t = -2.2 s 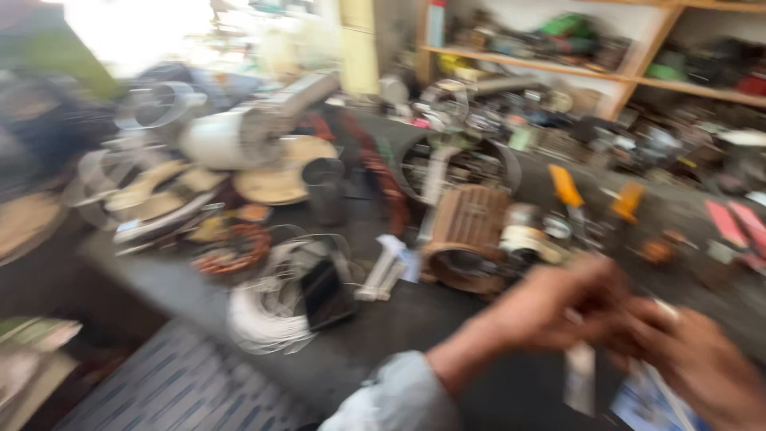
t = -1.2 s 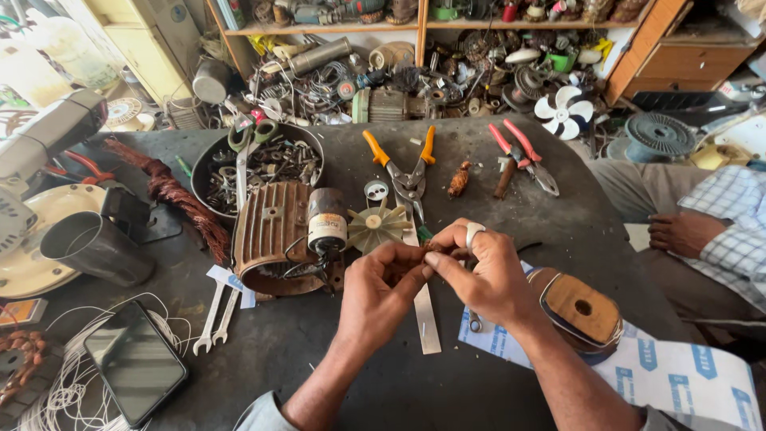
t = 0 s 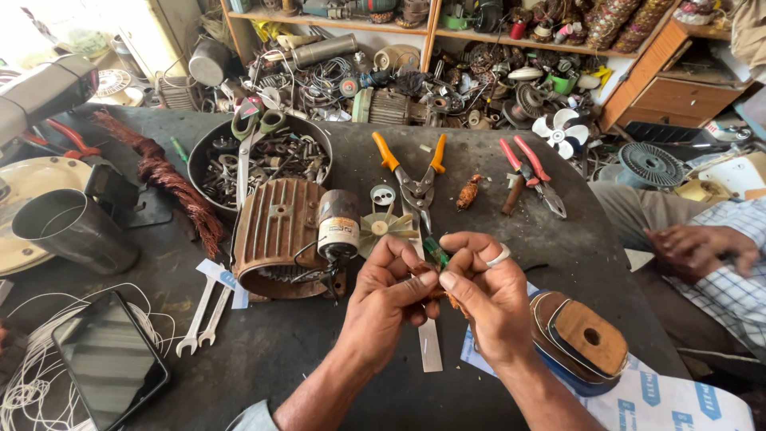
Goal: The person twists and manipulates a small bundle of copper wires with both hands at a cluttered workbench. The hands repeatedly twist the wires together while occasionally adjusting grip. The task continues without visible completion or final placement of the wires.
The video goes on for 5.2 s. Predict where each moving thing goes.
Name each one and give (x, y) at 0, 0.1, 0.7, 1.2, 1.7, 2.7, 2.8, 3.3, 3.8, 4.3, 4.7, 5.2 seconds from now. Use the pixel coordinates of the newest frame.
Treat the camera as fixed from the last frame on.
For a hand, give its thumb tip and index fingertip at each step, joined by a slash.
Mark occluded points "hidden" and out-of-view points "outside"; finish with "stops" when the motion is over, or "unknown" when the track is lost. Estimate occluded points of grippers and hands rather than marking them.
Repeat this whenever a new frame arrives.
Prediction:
left hand: (431, 273)/(415, 267) (431, 272)/(411, 267) (437, 280)/(435, 273) (428, 270)/(420, 265) (439, 282)/(425, 276) (429, 273)/(413, 270) (428, 272)/(411, 270) (426, 271)/(410, 269) (427, 271)/(410, 268) (426, 269)/(410, 265) (427, 272)/(410, 266) (433, 281)/(417, 272)
right hand: (447, 273)/(446, 247) (445, 279)/(447, 244) (443, 272)/(438, 267) (453, 281)/(453, 245) (448, 272)/(441, 269) (447, 284)/(451, 250) (446, 284)/(449, 251) (446, 286)/(446, 253) (446, 286)/(449, 244) (444, 284)/(440, 253) (444, 285)/(444, 261) (449, 284)/(446, 252)

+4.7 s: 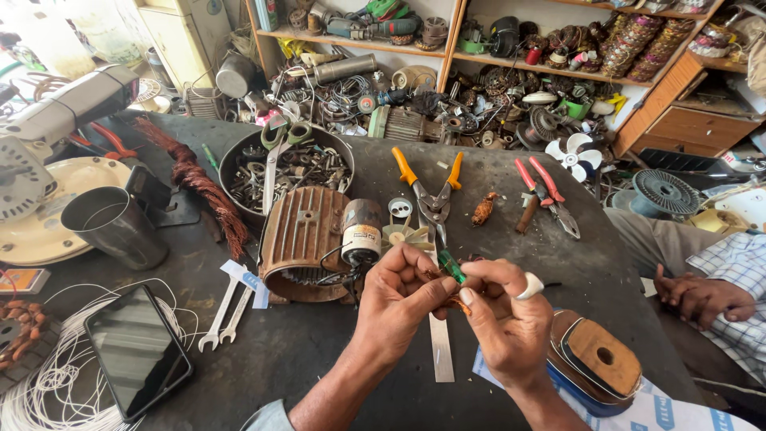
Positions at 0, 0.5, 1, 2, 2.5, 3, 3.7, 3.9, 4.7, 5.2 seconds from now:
left hand: (449, 282)/(433, 276) (455, 291)/(440, 281) (457, 293)/(454, 275) (452, 281)/(453, 276) (453, 284)/(454, 279) stops
right hand: (465, 295)/(466, 272) (470, 295)/(467, 264) (469, 284)/(464, 282) (474, 280)/(470, 277) (474, 284)/(470, 262) (473, 284)/(466, 265) (470, 288)/(463, 265) (471, 288)/(462, 268) (471, 289)/(458, 270) (475, 283)/(464, 269)

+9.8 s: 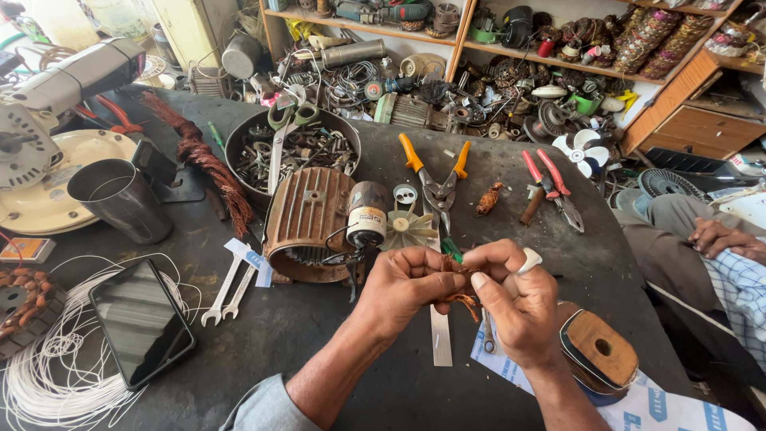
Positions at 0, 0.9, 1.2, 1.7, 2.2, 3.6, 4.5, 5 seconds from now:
left hand: (458, 277)/(458, 278) (451, 268)/(446, 263) (453, 272)/(440, 267) (453, 270)/(450, 257) (454, 275)/(445, 266) (457, 267)/(458, 265) (449, 261)/(446, 254) (452, 263)/(453, 258)

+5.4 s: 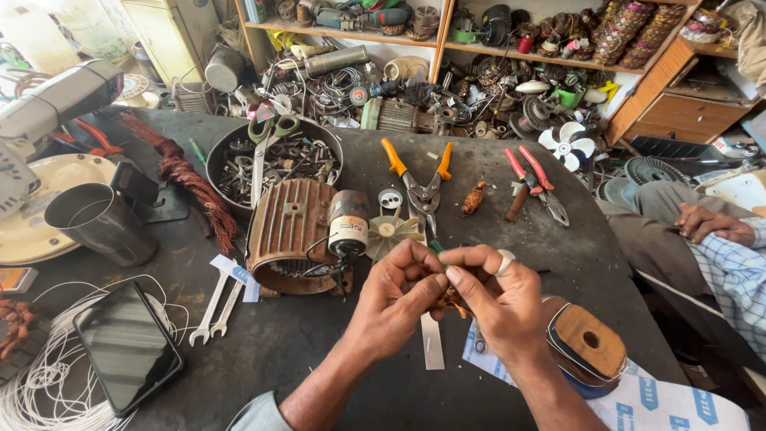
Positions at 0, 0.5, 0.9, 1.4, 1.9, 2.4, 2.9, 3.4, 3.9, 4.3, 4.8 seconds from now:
left hand: (441, 276)/(438, 274) (433, 266)/(441, 256) (434, 266)/(439, 260) (432, 264)/(438, 261) (429, 263)/(432, 259) (428, 263)/(434, 261) (426, 265)/(432, 263) (432, 272)/(438, 253) (435, 271)/(440, 270) (434, 268)/(439, 267) (427, 262)/(432, 257)
right hand: (457, 274)/(450, 261) (462, 266)/(459, 245) (455, 276)/(453, 251) (456, 276)/(450, 261) (455, 276)/(453, 249) (454, 280)/(449, 259) (454, 283)/(450, 252) (458, 282)/(456, 251) (461, 275)/(459, 251) (457, 276)/(451, 258) (450, 284)/(449, 281)

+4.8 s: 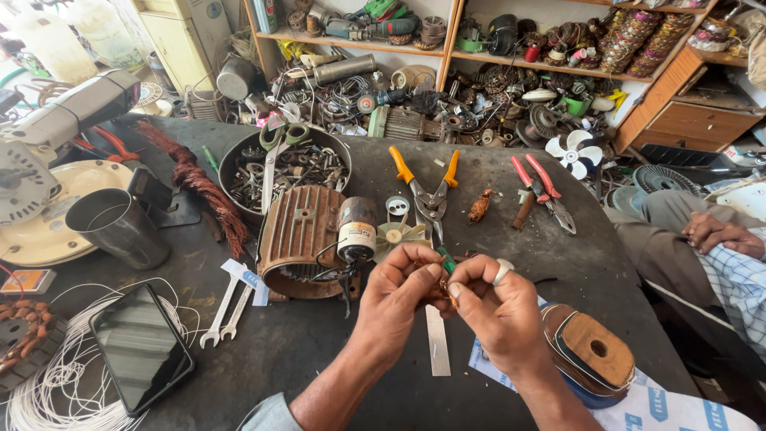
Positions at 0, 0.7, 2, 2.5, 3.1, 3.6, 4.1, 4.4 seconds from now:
right hand: (456, 289)/(454, 285) (459, 278)/(453, 275) (463, 295)/(448, 269) (463, 295)/(450, 269) (464, 282)/(457, 269) (468, 276)/(465, 273) (462, 277)/(460, 274) (461, 278)/(459, 274)

